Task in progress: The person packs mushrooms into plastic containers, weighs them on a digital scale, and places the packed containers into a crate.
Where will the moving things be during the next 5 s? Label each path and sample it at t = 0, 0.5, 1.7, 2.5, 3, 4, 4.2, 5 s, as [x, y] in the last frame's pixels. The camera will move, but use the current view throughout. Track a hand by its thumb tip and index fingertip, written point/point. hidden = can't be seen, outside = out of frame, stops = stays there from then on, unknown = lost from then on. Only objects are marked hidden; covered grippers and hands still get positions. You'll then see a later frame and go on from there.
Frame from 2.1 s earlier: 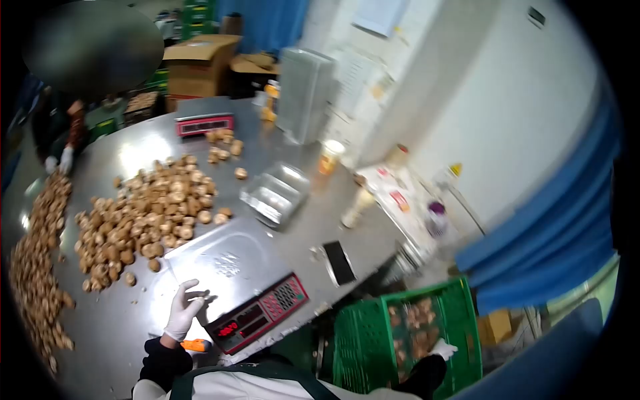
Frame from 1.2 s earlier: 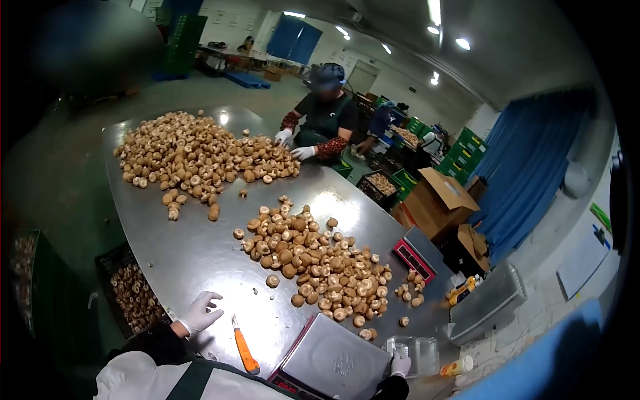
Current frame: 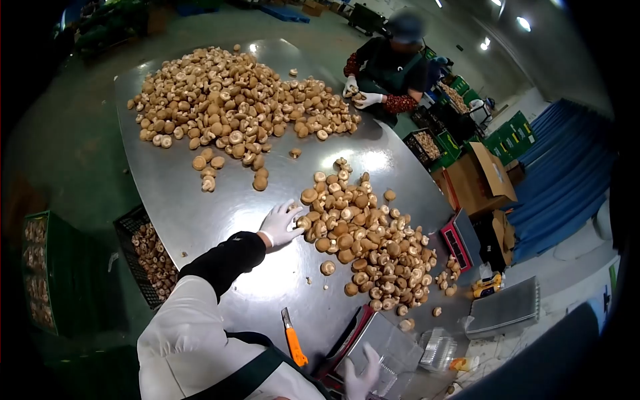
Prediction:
handful of brown mushrooms: [358, 262] [356, 235] [357, 290] [405, 387] [405, 387] hidden hidden hidden
handful of brown mushrooms: [307, 226] [315, 211] [317, 249] [384, 343] [393, 374] hidden hidden hidden
handful of brown mushrooms: hidden hidden hidden [340, 280] [340, 280] [334, 260] [332, 264] [408, 387]
brown mushroom: hidden hidden hidden hidden [350, 278] [321, 236] [322, 238] [421, 364]
left hand: [301, 230]/[301, 208] [311, 231]/[328, 199] [316, 263]/[322, 251] [384, 358]/[389, 342] [384, 387]/[412, 371] [314, 251]/[320, 242] [313, 250]/[319, 244] [397, 363]/[411, 351]
right hand: [352, 361]/[365, 348] [342, 238]/[367, 224] [376, 294]/[360, 279] [405, 391]/[415, 388] [397, 396]/[408, 390] [318, 264]/[332, 253] [319, 269]/[329, 257] [403, 389]/[418, 383]

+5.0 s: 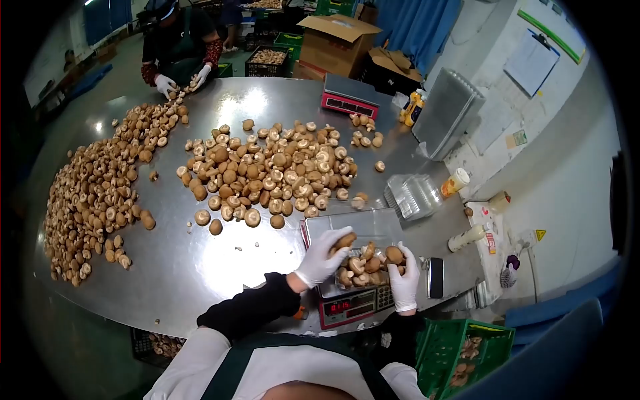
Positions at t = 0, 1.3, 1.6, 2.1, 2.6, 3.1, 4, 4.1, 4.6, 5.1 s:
clear plastic clamshell container: [360, 255] [360, 255] [360, 255] [360, 255] [360, 255] [360, 255] [356, 255] [356, 262] [349, 268] [328, 294]
handful of brown mushrooms: [394, 258] [371, 273] [371, 273] [371, 273] [371, 273] [371, 273] hidden hidden hidden hidden
brown mushroom: [344, 241] [218, 269] [162, 298] hidden hidden hidden hidden hidden hidden hidden
brown mushroom: [277, 221] [277, 221] [277, 221] [277, 221] [277, 221] [294, 212] [333, 275] hidden hidden hidden
left hand: [347, 250]/[349, 230] [209, 265]/[211, 260] [155, 296]/[153, 292] [129, 326]/[121, 327] [257, 236]/[254, 223] [300, 217]/[296, 206] [323, 277]/[321, 276] [318, 270]/[322, 274] [314, 287]/[312, 280] [311, 309]/[318, 266]
right hand: [391, 264]/[400, 246] [407, 266]/[415, 248] [405, 260]/[410, 245] [411, 230]/[412, 219] [392, 243]/[394, 232] [422, 270]/[424, 261] [410, 234]/[405, 223] [401, 259]/[399, 245] [376, 293]/[380, 288] [380, 307]/[379, 304]

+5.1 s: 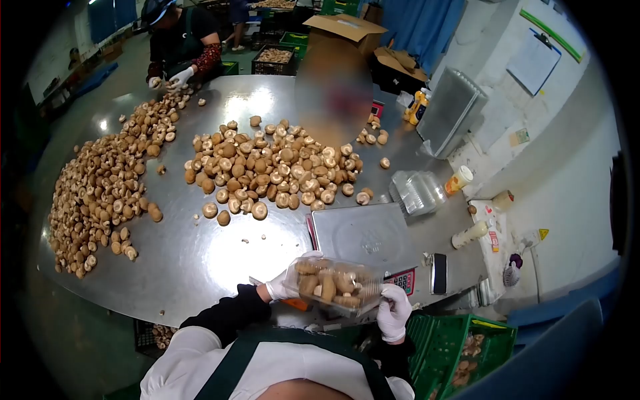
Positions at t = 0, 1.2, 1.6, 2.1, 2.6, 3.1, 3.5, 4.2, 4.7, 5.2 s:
clear plastic clamshell container: [333, 284] [478, 397] [453, 398] hidden hidden hidden hidden hidden hidden hidden
clear plastic clamshell container: [418, 193] [418, 193] [418, 193] [418, 193] [413, 189] hidden hidden [378, 241] stops
left hand: [317, 299]/[324, 256] [376, 305]/[386, 284] [374, 293]/[377, 272] [304, 282]/[294, 262] [253, 300]/[238, 290] [259, 295]/[246, 283] [254, 294]/[242, 282] [232, 247]/[212, 232] [230, 257]/[216, 240] [229, 246]/[211, 230]
right hand: [385, 297]/[384, 293] [481, 398]/[478, 399] [461, 398]/outside [423, 214]/[424, 206] [391, 188]/[394, 178] [315, 218]/[308, 202] [312, 223]/[303, 206] [416, 273]/[423, 258] [429, 276]/[450, 273] [437, 269]/[459, 266]

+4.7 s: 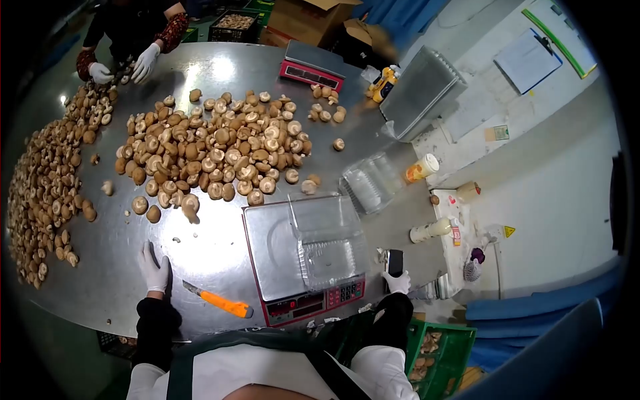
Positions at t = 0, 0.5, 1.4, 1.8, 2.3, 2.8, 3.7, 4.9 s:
handful of brown mushrooms: [172, 200] [172, 200] [171, 196] [165, 209] [166, 211] [167, 213] [171, 228] [171, 228]
left hand: [163, 259]/[147, 241] [160, 248]/[139, 232] [169, 210]/[164, 172] [163, 219]/[162, 196] [159, 223]/[160, 205] [160, 224]/[151, 201] [151, 268]/[133, 258] [156, 276]/[140, 268]
right hand: [383, 275]/[406, 271] [392, 268]/[417, 265] [177, 212]/[194, 180] [167, 225]/[173, 193] [178, 227]/[176, 208] [173, 237]/[172, 210] [397, 288]/[403, 285] [391, 271]/[403, 269]

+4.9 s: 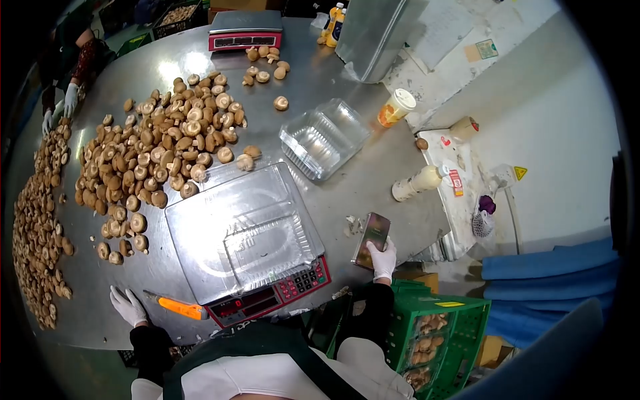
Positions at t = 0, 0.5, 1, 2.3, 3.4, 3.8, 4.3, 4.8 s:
right hand: [370, 243]/[388, 238] [376, 252]/[382, 239] [371, 249]/[382, 239] [379, 250]/[384, 241] [377, 259]/[381, 247] [382, 247]/[382, 242] [380, 246]/[382, 242] [355, 248]/[393, 239]

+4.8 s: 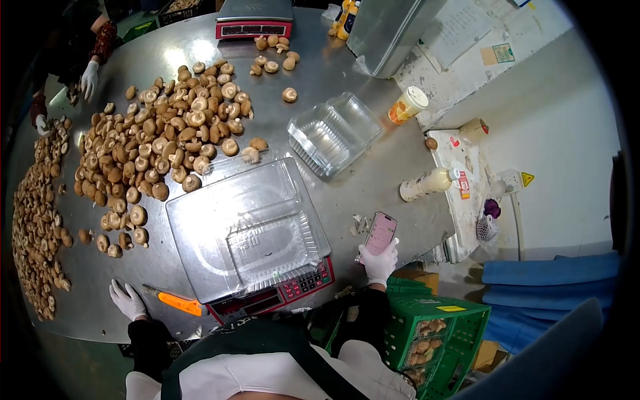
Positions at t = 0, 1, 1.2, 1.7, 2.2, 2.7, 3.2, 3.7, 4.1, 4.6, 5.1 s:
left hand: [125, 285]/[112, 280] [103, 296]/[93, 307] stops

